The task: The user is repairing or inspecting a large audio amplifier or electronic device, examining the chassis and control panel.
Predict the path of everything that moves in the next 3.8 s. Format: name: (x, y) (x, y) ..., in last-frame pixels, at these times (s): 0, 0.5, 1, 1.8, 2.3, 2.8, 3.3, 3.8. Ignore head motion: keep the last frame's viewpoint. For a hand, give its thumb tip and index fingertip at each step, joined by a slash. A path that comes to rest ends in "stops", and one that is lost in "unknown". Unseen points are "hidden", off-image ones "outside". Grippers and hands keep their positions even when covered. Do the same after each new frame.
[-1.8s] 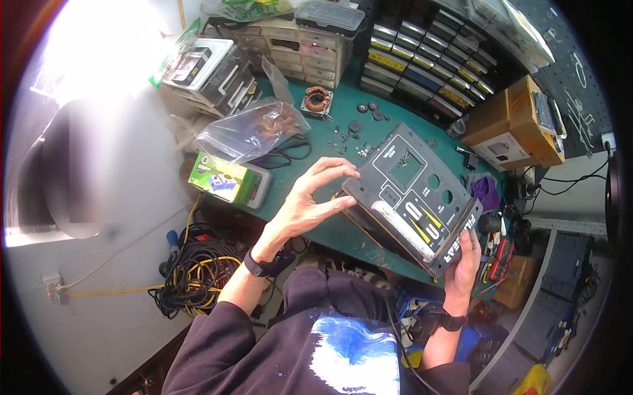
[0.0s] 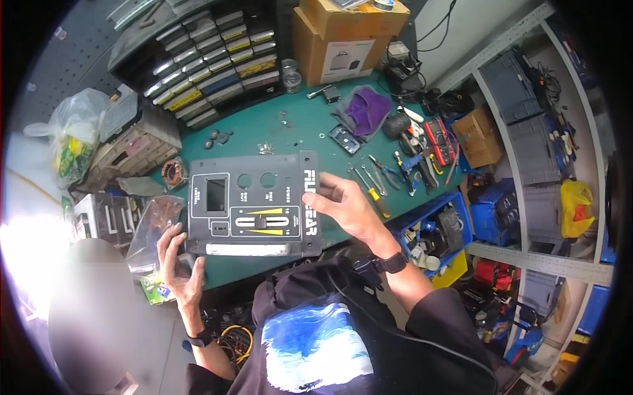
gray FILMGEAR metal chassis: (253, 205) (257, 208) (257, 209) (260, 208) (262, 205) (265, 193) (263, 203) (264, 201)
screwdriver bit case with clear lid: (119, 115) (119, 115) (119, 115) (119, 115) (119, 115) (119, 115) (119, 115) (141, 102)
left hand: (203, 255)/(186, 236) (227, 221)/(226, 229) (222, 231)/(224, 245) (225, 234)/(224, 243) (226, 222)/(225, 232) (231, 219)/(228, 232) (168, 211)/(153, 206) (134, 120)/(134, 93)
right hand: (305, 199)/(297, 183) (308, 205)/(299, 191) (307, 213)/(295, 198) (309, 216)/(297, 199) (311, 200)/(301, 188) (314, 192)/(306, 182) (329, 179)/(320, 171) (344, 185)/(342, 181)

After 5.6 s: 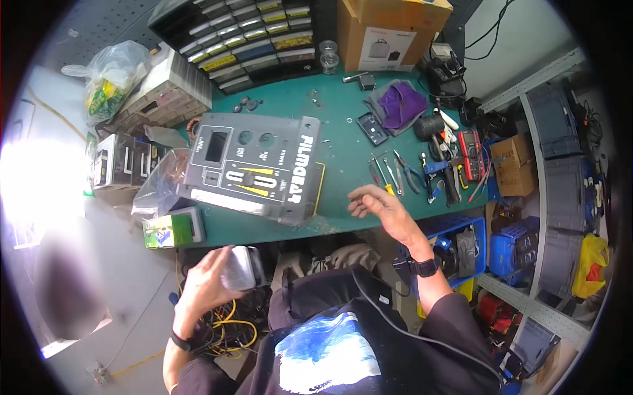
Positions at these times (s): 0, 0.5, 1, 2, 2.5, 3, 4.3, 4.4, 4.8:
screwdriver bit case with clear lid: (243, 268) (362, 226) (362, 212) (354, 209) (351, 208) (351, 209) (352, 198) stops
left hand: (240, 292)/(229, 247) (351, 242)/(357, 207) (352, 225)/(359, 195) (352, 218)/(355, 192) (355, 216)/(356, 193) (362, 224)/(357, 193) (309, 248)/(309, 236) (304, 249)/(304, 237) (299, 254)/(299, 241)
right hand: (363, 195)/(351, 196) (371, 239)/(373, 210) (372, 226)/(371, 197) (367, 226)/(365, 194) (367, 225)/(365, 194) (367, 224)/(365, 193) (382, 186)/(387, 175) (380, 200)/(382, 191) (370, 211)/(370, 206)

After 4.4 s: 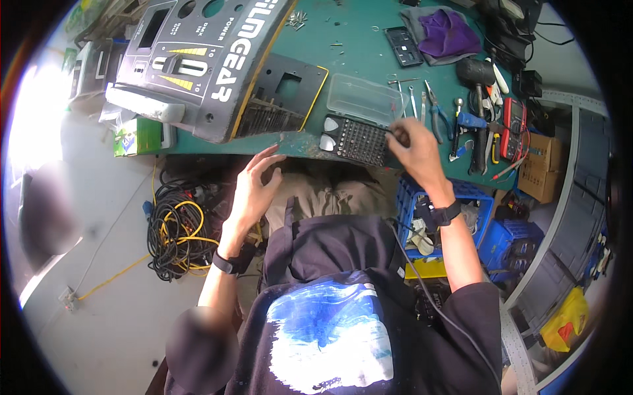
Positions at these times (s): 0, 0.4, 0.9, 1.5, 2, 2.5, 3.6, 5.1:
gray FILMGEAR metal chassis: (198, 62) (198, 62) (198, 62) (198, 62) (198, 62) (211, 52) (229, 51) (216, 59)
small metal screwdriver bit: hidden hidden hidden hidden hidden (372, 136) (237, 108) (383, 148)
left hand: (279, 172)/(283, 157) (272, 177)/(276, 162) (271, 176)/(274, 159) (226, 167)/(231, 150) (89, 96)/(79, 69) (135, 25)/outside (167, 18)/outside (148, 25)/(167, 6)
right hand: (392, 136)/(398, 127) (376, 146)/(377, 140) (378, 146)/(374, 141) (378, 146)/(377, 139) (377, 146)/(377, 139) (382, 132)/(380, 129) (262, 106)/(231, 97) (392, 152)/(392, 145)

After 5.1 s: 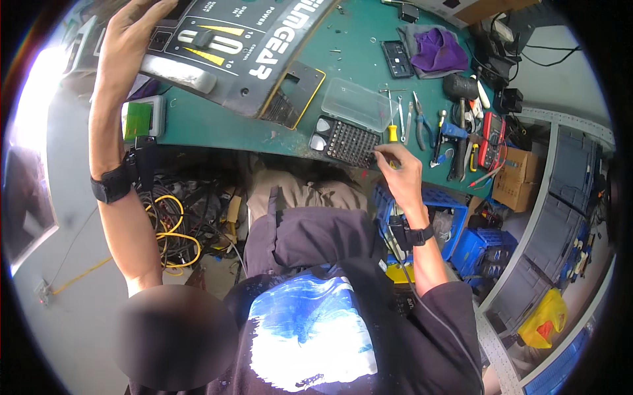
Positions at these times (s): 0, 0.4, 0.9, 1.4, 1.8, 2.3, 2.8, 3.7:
gray FILMGEAR metal chassis: (237, 44) (233, 48) (233, 51) (237, 48) (250, 41) (255, 36) (249, 40) (224, 54)
right hand: (380, 156)/(380, 149) (367, 151)/(368, 146) (365, 149)/(367, 145) (367, 149)/(367, 144) (369, 162)/(364, 147) (370, 163)/(363, 146) (376, 159)/(371, 147) (378, 166)/(377, 155)

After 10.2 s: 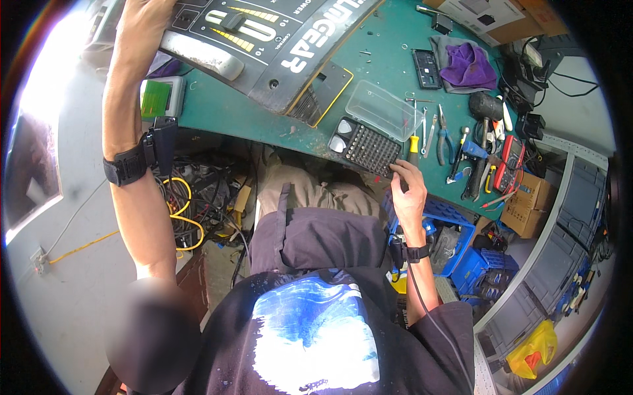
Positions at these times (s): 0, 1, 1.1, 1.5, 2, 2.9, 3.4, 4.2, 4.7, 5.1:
gray FILMGEAR metal chassis: (265, 39) (270, 36) (271, 36) (269, 35) (276, 35) (272, 36) (270, 36) (278, 38) (278, 40) (265, 40)
right hand: (397, 176)/(397, 167) (397, 177)/(397, 167) (397, 177)/(397, 168) (397, 176)/(397, 167) (398, 176)/(398, 168) (397, 176)/(397, 167) (397, 177)/(397, 167) (382, 136)/(384, 128) (372, 131)/(373, 125) (420, 146)/(420, 139)

